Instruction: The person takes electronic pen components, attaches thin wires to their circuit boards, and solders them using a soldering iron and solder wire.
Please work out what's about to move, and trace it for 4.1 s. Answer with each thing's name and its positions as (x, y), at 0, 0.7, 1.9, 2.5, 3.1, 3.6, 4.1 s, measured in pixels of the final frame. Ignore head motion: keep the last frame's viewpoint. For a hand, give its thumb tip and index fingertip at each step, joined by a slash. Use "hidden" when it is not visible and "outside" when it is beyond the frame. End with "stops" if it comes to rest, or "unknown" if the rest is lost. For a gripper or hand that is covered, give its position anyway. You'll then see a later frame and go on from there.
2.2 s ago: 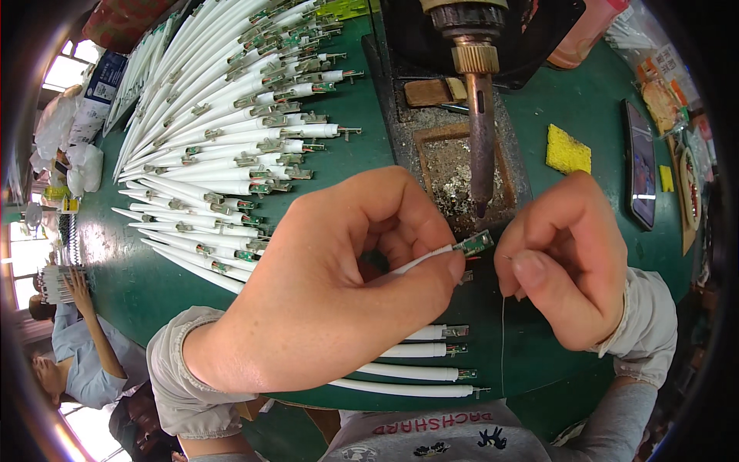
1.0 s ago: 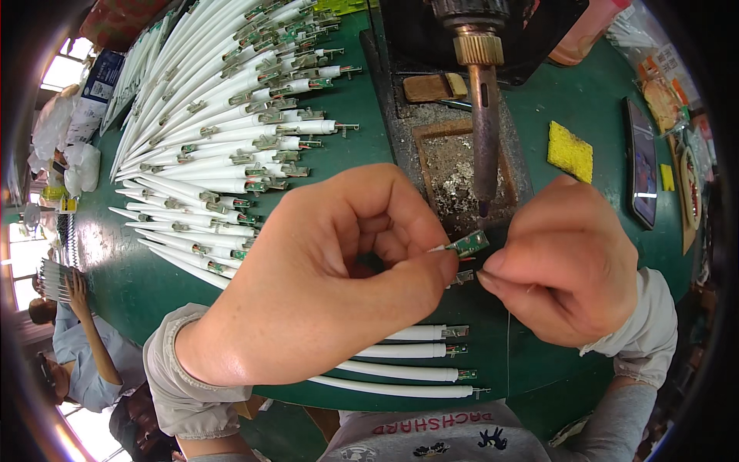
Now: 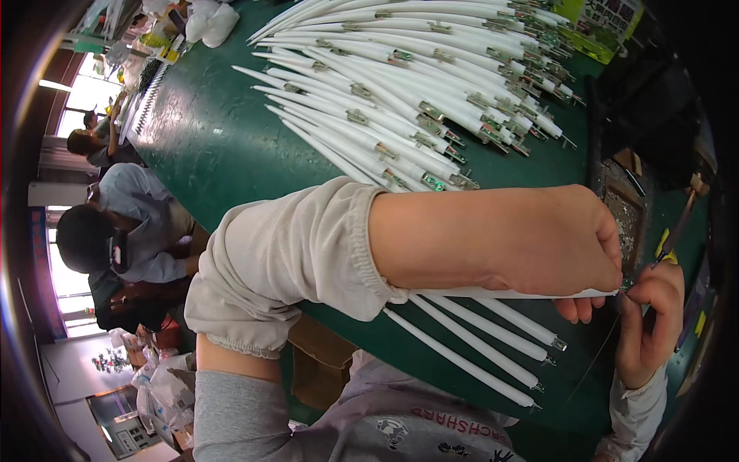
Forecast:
thin solder wire: (603, 344) (595, 359) (605, 351) (612, 340) (628, 350) (613, 349) (606, 352)
white pen with circuit board: (514, 293) (585, 287) (538, 279) (560, 261) (591, 275) (532, 294) (507, 273)
left hand: (609, 284)/(599, 294) (590, 300)/(588, 286) (576, 297)/(582, 281) (606, 279)/(607, 261) (597, 284)/(598, 269) (569, 316)/(580, 303) (485, 86)/(501, 71)
right hand: (627, 301)/(639, 293) (596, 316)/(619, 301) (615, 322)/(632, 311) (629, 295)/(640, 287) (652, 290)/(649, 285) (629, 287)/(638, 288) (617, 289)/(628, 288)

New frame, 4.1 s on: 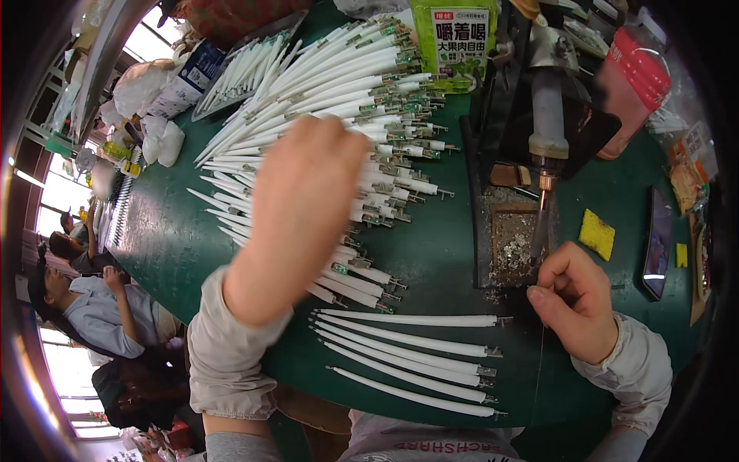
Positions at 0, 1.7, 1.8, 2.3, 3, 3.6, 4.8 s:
thin solder wire: (543, 346) (531, 371) (531, 369) (526, 363) (532, 347) (539, 343) (538, 339)
white pen with circuit board: hidden (447, 326) (445, 328) (445, 329) (439, 322) (441, 297) hidden
left hand: (349, 181)/(356, 165) (479, 338)/(482, 318) (479, 338)/(483, 318) (480, 332)/(483, 315) (477, 325)/(479, 309) (480, 296)/(481, 283) unknown
right hand: (530, 291)/(544, 284) (522, 327)/(530, 308) (519, 326)/(525, 316) (514, 325)/(520, 314) (541, 307)/(554, 280) (534, 302)/(543, 286) (525, 302)/(535, 273)

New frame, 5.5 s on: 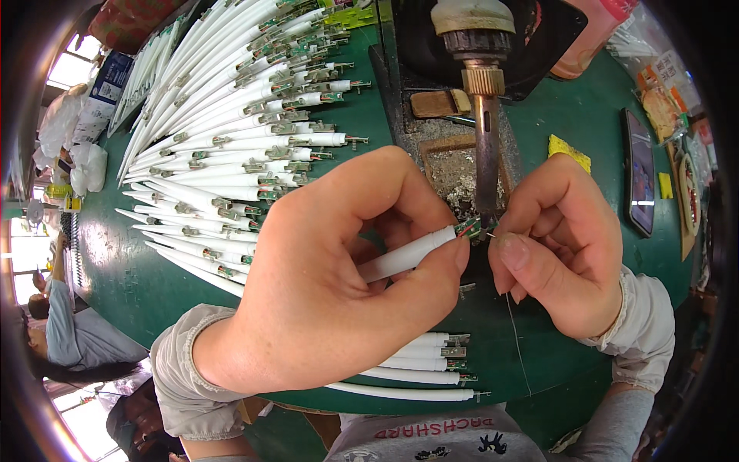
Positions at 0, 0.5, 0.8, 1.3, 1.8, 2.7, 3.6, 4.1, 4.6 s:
thin solder wire: (512, 316) (530, 312) (530, 311) (527, 313) (517, 325) (497, 341) (503, 326) (503, 320) (516, 331)
white pen with circuit board: (379, 267) (374, 271) (446, 334) (354, 301) stops
white pen with circuit board: hidden hidden hidden hidden (347, 135) (393, 310) (382, 279) (381, 275) (374, 280)
left hand: (429, 262)/(424, 236) (425, 265)/(415, 246) (442, 332)/(443, 323) (265, 124)/(264, 96) (304, 152)/(317, 128) (438, 320)/(436, 299) (428, 278)/(425, 262) (433, 267)/(431, 250) (424, 278)/(419, 262)
right hand: (506, 253)/(519, 220) (521, 221)/(528, 207) (526, 221)/(532, 212) (513, 226)/(523, 220) (494, 278)/(514, 257) (490, 309)/(494, 276) (519, 246)/(518, 228) (512, 248)/(525, 229) (506, 278)/(518, 246)

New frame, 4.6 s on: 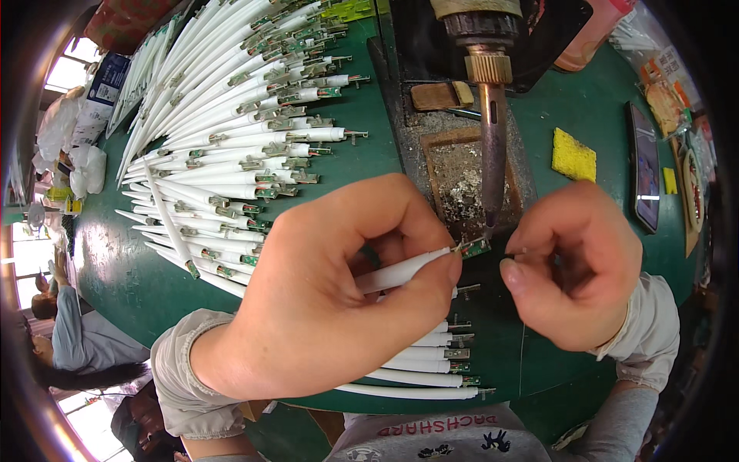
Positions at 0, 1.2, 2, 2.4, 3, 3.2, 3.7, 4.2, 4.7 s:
thin solder wire: (523, 331) (512, 319) (508, 315) (530, 310) (523, 320) (522, 324) (490, 359) (492, 346) (499, 343)
white pen with circuit board: (376, 280) (388, 265) (445, 230) (404, 314) (352, 304) stops
white pen with circuit board: hidden hidden hidden hidden hidden (237, 81) (405, 304) (428, 288) (388, 306)
left hand: (428, 277)/(423, 260) (444, 264)/(438, 236) (450, 255)/(437, 227) (447, 317)/(449, 298) (230, 121)/(235, 107) (230, 129)/(236, 110) (403, 313)/(432, 300) (412, 302)/(429, 271) (427, 314)/(433, 292)
right hand: (513, 277)/(526, 244) (511, 267)/(527, 233) (512, 247)/(525, 219) (524, 220)/(532, 209) (507, 237)/(520, 226) (503, 250)/(517, 237) (491, 325)/(489, 283) (488, 308)/(494, 276) (491, 303)/(500, 271)

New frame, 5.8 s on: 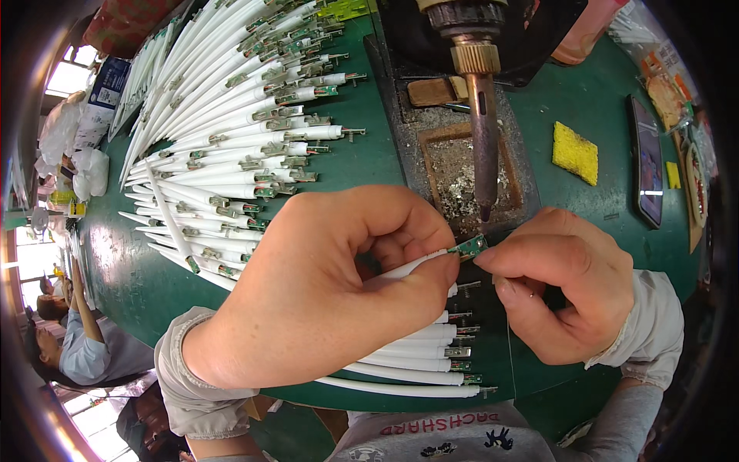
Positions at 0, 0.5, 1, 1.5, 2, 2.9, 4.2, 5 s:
left hand: (427, 277)/(427, 260) (428, 277)/(428, 258) (431, 276)/(428, 240) (430, 279)/(429, 250) (435, 273)/(433, 247) (433, 260)/(422, 236) (443, 268)/(438, 246) (439, 292)/(438, 263)
right hand: (507, 274)/(496, 257) (507, 272)/(493, 258) (505, 265)/(492, 257) (513, 276)/(501, 258) (512, 265)/(494, 254) (509, 271)/(520, 235) (498, 265)/(504, 253) (485, 268)/(495, 253)

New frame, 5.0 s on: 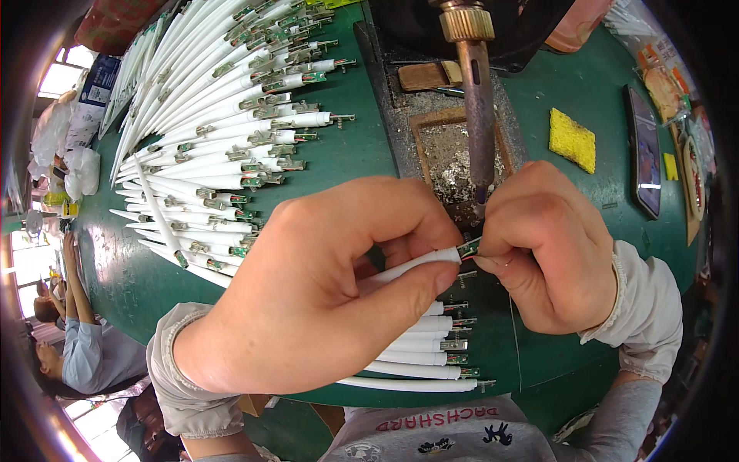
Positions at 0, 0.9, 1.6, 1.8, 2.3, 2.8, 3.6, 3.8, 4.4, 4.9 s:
thin solder wire: (514, 323) (522, 303) (532, 303) (539, 321) (553, 371) stops
white pen with circuit board: (418, 334) (418, 334) (418, 334) (418, 334) (418, 334) (429, 323) (391, 290) (397, 256) (462, 213) (440, 237)
white pen with circuit board: (387, 275) (383, 248) (448, 237) (377, 264) (374, 279) (383, 277) (366, 299) stops
left hand: (433, 282)/(431, 253) (433, 243)/(423, 226) (436, 270)/(429, 251) (423, 269)/(419, 246) (410, 275)/(413, 260) (409, 282)/(421, 265) (433, 310)/(432, 275) (443, 268)/(434, 238) (443, 216)/(434, 215) (426, 241)/(419, 226)
right hand: (481, 257)/(492, 241) (512, 239)/(524, 215) (519, 229)/(537, 199) (507, 264)/(522, 237) (500, 329)/(494, 307) (500, 322)/(500, 312) (503, 285)/(500, 263) (506, 254)/(496, 206) (535, 168)/(540, 170) (506, 285)/(510, 269)

